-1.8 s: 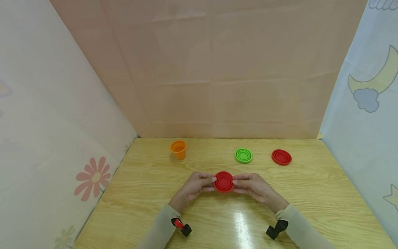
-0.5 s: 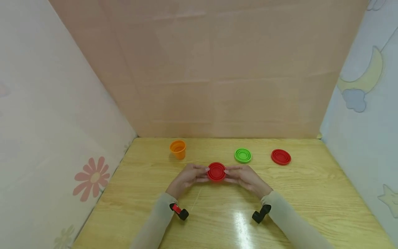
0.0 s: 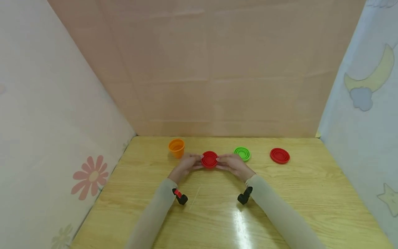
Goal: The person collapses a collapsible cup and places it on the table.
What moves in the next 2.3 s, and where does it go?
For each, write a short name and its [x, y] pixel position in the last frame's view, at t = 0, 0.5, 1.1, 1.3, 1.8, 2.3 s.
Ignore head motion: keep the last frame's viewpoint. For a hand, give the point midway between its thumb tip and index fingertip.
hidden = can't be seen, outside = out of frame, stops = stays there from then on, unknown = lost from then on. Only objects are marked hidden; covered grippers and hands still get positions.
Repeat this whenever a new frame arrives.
left hand: [206, 159] [205, 153] [203, 154] [202, 154] [201, 157] [187, 165]
right hand: [220, 160] [218, 154] [215, 153] [215, 154] [216, 154] [205, 148]

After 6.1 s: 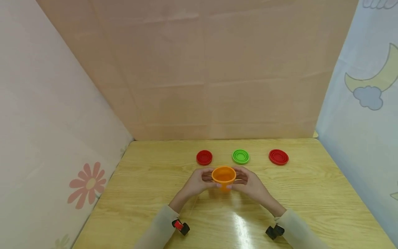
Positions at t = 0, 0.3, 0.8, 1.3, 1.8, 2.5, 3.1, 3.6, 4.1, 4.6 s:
orange collapsible cup: [224, 178] [224, 182] [226, 185] [224, 187] [224, 189] [221, 180] [224, 180] [225, 182] [224, 184] [224, 186]
right hand: [232, 179] [233, 178] [235, 178] [232, 183] [231, 187] [235, 181] [233, 179] [233, 182] stops

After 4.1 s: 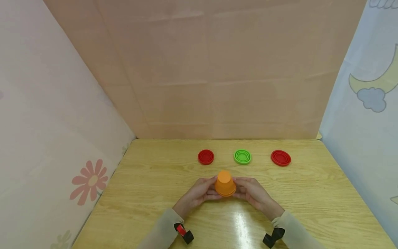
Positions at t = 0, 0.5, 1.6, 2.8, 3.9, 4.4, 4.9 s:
left hand: [224, 182] [224, 187] [224, 183] [226, 182] [227, 187] stops

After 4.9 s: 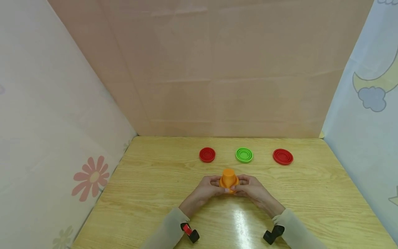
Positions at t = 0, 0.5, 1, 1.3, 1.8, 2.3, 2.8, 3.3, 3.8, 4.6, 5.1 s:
orange collapsible cup: [229, 181] [228, 180] [227, 179] [227, 179] [226, 183] [228, 186] [229, 189] [229, 186] stops
left hand: [230, 187] [229, 183] [226, 181] [224, 178] [225, 179] [229, 185] [228, 187] [228, 183] stops

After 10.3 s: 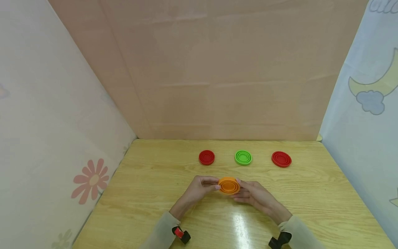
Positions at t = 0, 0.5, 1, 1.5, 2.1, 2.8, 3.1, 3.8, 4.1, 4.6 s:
orange collapsible cup: [229, 185] [227, 186] [227, 186] [226, 188] [218, 184] [198, 168] [188, 163] [175, 158] stops
left hand: [224, 187] [223, 186] [222, 187] [221, 186] [214, 182] [193, 168] [183, 162] [171, 157] stops
right hand: [237, 186] [238, 187] [238, 188] [237, 190] [230, 185] [207, 170] [196, 163] [182, 159] stops

